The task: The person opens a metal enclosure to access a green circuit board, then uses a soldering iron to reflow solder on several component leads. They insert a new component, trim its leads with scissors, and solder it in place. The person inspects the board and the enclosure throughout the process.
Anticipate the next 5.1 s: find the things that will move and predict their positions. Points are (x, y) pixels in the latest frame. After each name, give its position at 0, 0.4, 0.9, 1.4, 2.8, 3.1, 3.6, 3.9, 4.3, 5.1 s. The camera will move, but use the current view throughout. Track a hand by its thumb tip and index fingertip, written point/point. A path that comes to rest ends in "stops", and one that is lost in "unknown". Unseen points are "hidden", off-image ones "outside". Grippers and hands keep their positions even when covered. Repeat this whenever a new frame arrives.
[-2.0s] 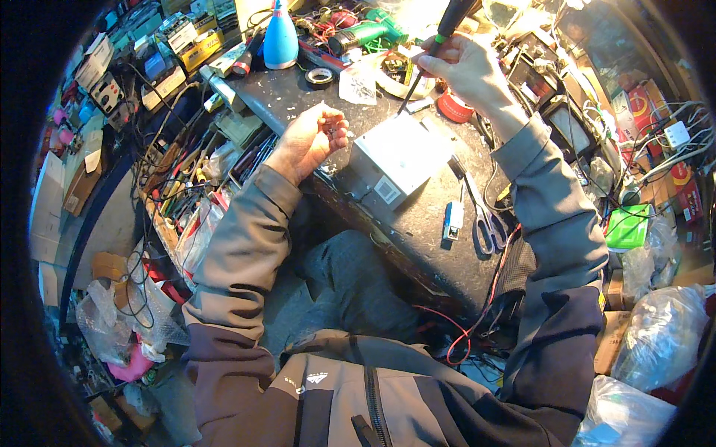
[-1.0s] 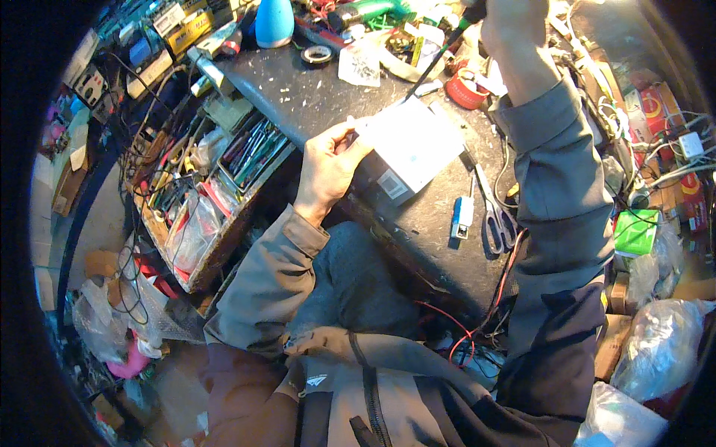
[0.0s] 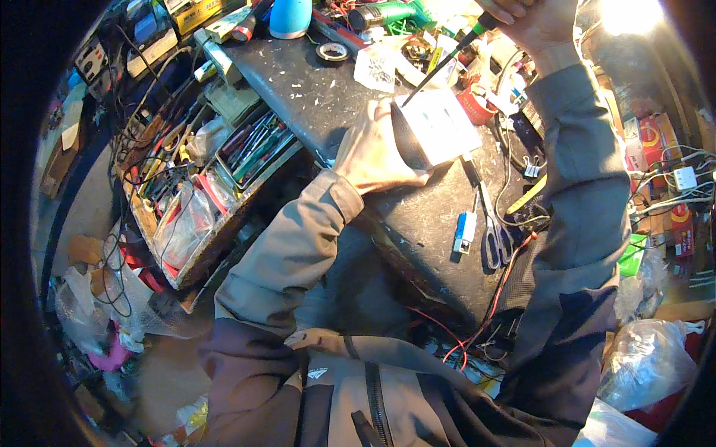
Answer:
black and green screwdriver: (478, 29) (475, 65) (475, 60) (478, 56) (453, 49) (455, 46) (464, 50) (472, 53) (528, 71) (464, 121)
green circuit board in metal chassis: (436, 129) (445, 144) (445, 147) (447, 154) stops
perforated metal cover: (406, 143) (417, 167) (405, 164) (409, 173) stops
left hand: (426, 171)/(399, 106) (438, 195)/(396, 121) (431, 158)/(395, 97) (429, 115)/(421, 110) (413, 123)/(416, 108) (418, 120)/(410, 103) (423, 127)/(407, 115) (409, 134)/(399, 125) (403, 125)/(396, 125) (310, 71)/(305, 70)
right hand: outside (526, 39)/(522, 27) (509, 8)/outside (499, 7)/outside (408, 89)/(409, 64) (417, 97)/(416, 75) (415, 97)/(420, 85) (420, 97)/(422, 79) (508, 103)/(512, 97) (483, 135)/(487, 132)

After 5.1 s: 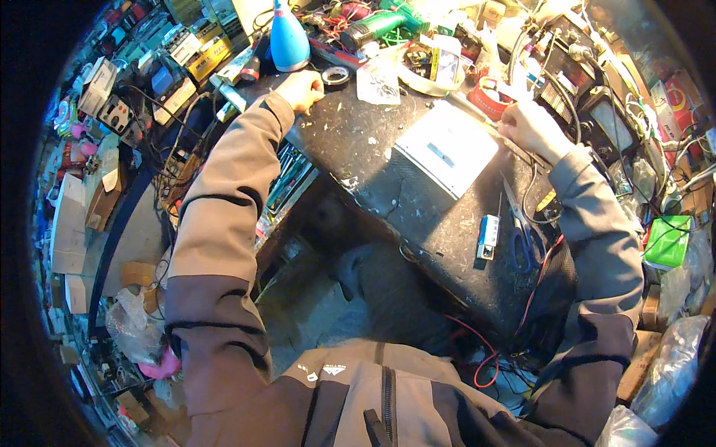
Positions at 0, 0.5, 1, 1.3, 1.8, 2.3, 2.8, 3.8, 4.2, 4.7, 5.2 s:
green circuit board in metal chassis: (445, 150) (445, 150) (442, 164) (444, 151) (462, 137) (471, 120) (454, 101) (488, 92) (509, 109) (521, 145) (477, 150)
perforated metal cover: (418, 182) (418, 182) (419, 178) (410, 181) (415, 173) (413, 139) (397, 134) (256, 85) stops
left hand: (323, 96)/(318, 95) (374, 147)/(344, 97) (452, 205)/(401, 137) (447, 216)/(399, 141) (441, 216)/(399, 136) (410, 196)/(348, 125) (420, 154)/(410, 124) (226, 105)/(279, 96) (231, 96)/(295, 100) (283, 139)/(323, 144) (471, 250)/(399, 166)
right hand: (503, 130)/(507, 126) (478, 181)/(417, 105) (479, 174)/(424, 115) (488, 185)/(446, 109) (498, 181)/(455, 92) (487, 129)/(468, 87) (481, 106)/(459, 99) (519, 98)/(501, 86) (540, 114)/(518, 103) (578, 172)/(531, 138) (529, 193)/(486, 150)

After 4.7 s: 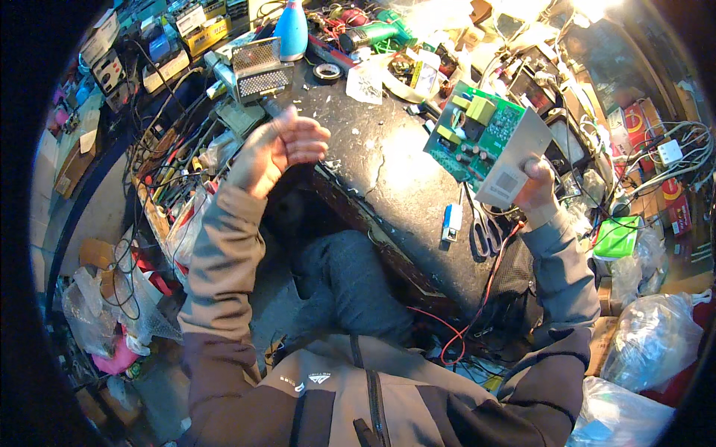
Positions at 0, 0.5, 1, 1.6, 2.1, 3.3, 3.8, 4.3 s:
green circuit board in metal chassis: (487, 143) (451, 143) (392, 146) (383, 147) (385, 149) (394, 151) stops
black soldering iron: hidden hidden hidden hidden hidden (564, 152) (553, 170) (561, 152)
thin silver solder wire: hidden hidden hidden hidden hidden hidden (291, 239) (265, 229)
left hand: (282, 115)/(313, 127) (443, 224)/(380, 153) (401, 202)/(341, 129) (372, 192)/(341, 116) (348, 182)/(355, 106) (318, 205)/(314, 196) (267, 276)/(265, 278) (197, 344)/(192, 308)
right hand: (532, 167)/(494, 140) (491, 181)/(455, 147) (458, 180)/(446, 130) (490, 178)/(493, 172) (553, 130)/(549, 132) (592, 166)/(579, 144) (592, 171)/(580, 165) (583, 169)/(558, 140)

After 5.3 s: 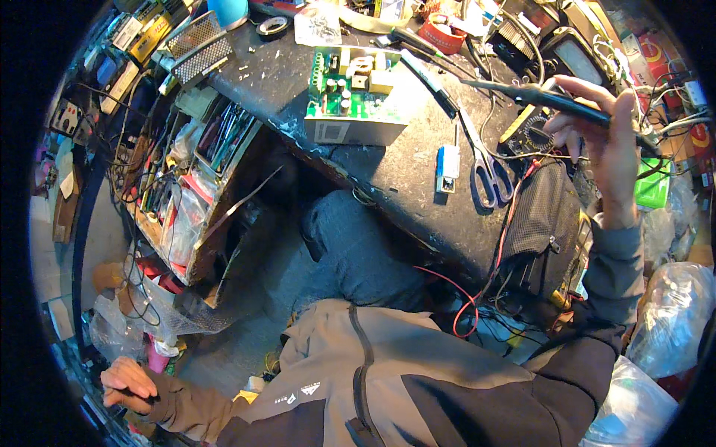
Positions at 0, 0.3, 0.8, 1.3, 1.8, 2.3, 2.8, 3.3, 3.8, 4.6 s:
green circuit board in metal chassis: (358, 94) (358, 94) (358, 94) (358, 94) (356, 91) (357, 91) (378, 116) stops
black soldering iron: (548, 99) (569, 92) (488, 98) (486, 141) (564, 139) (528, 192) (516, 199) (515, 193) (517, 147) (493, 151)
thin silver solder wire: (224, 218) (219, 220) (252, 242) (260, 246) (362, 138) (379, 150) (423, 195) (384, 147) (397, 138) (401, 142)
left hand: (117, 404)/(121, 383) (158, 313)/(161, 308) (433, 263)/(437, 254) (437, 240)/(442, 228) (339, 151)/(335, 144) (363, 163)/(359, 150) (403, 209)/(404, 198) (358, 159)/(359, 149) (383, 152)/(384, 136) (383, 159)/(390, 138)
right hand: (626, 93)/(555, 81) (621, 101)/(579, 84) (466, 254)/(503, 207) (470, 238)/(509, 222) (608, 138)/(570, 129) (533, 195)/(520, 180) (509, 206)/(497, 190) (512, 195)/(505, 183) (538, 164)/(534, 146) (507, 173)/(503, 152)

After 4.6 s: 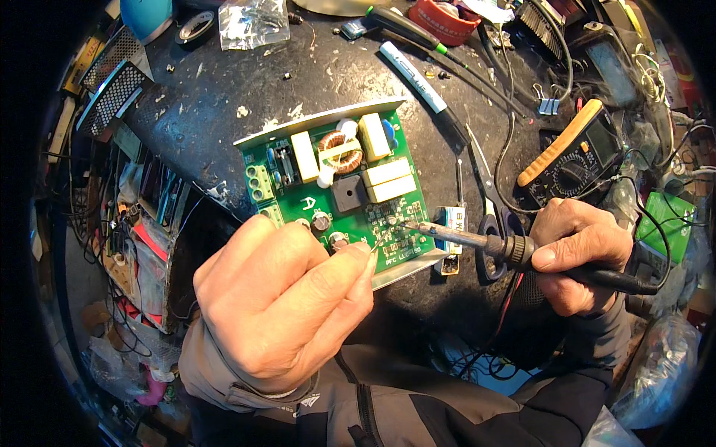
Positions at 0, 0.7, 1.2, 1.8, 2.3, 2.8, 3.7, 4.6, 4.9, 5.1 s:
black soldering iron: (524, 254) (517, 252) (516, 257) (511, 259) (518, 262) (515, 260) (513, 262) (512, 260) (511, 265) (511, 266)
thin silver solder wire: (380, 242) (377, 245) (376, 247) (377, 243) (375, 246) (372, 250) hidden (381, 241) (374, 240) (363, 236)
right hand: (537, 296)/(540, 262) (532, 286)/(530, 254) (525, 290)/(522, 262) (521, 292)/(522, 259) (527, 296)/(532, 266) (527, 293)/(527, 265) (522, 292)/(522, 264) (524, 291)/(525, 267) (521, 287)/(525, 273) (517, 292)/(521, 271)

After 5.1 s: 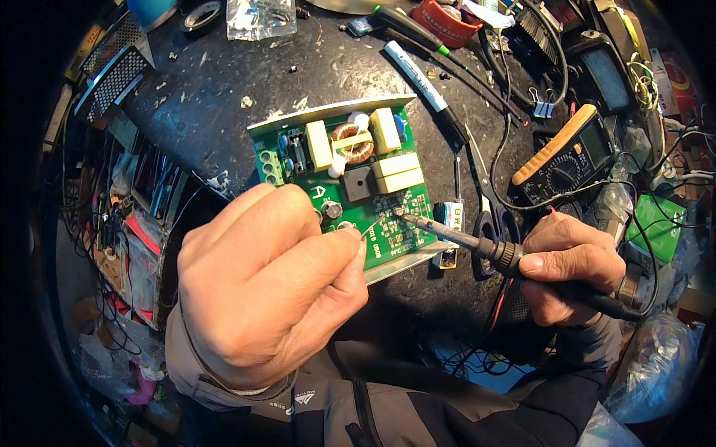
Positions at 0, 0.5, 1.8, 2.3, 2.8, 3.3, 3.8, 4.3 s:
green circuit board in metal chassis: (347, 181) (346, 181) (360, 197) (375, 186) (359, 210) stops
black soldering iron: (510, 258) (511, 258) (537, 285) (599, 236) (569, 237) (538, 229) (529, 226) (539, 231)
thin silver solder wire: (373, 226) (371, 228) (371, 193) (398, 209) (383, 254) stops
left hand: (345, 248)/(353, 234) (347, 248)/(351, 232) (330, 210)/(320, 201) (364, 223)/(349, 221) (369, 266)/(338, 265) (379, 266)/(343, 264) (383, 270)/(344, 269) (368, 269)/(341, 271)
right hand: (516, 284)/(521, 261) (516, 286)/(522, 262) (523, 293)/(524, 276) (615, 260)/(608, 214) (590, 261)/(582, 208) (536, 267)/(544, 210) (521, 257)/(533, 202) (535, 266)/(542, 209)

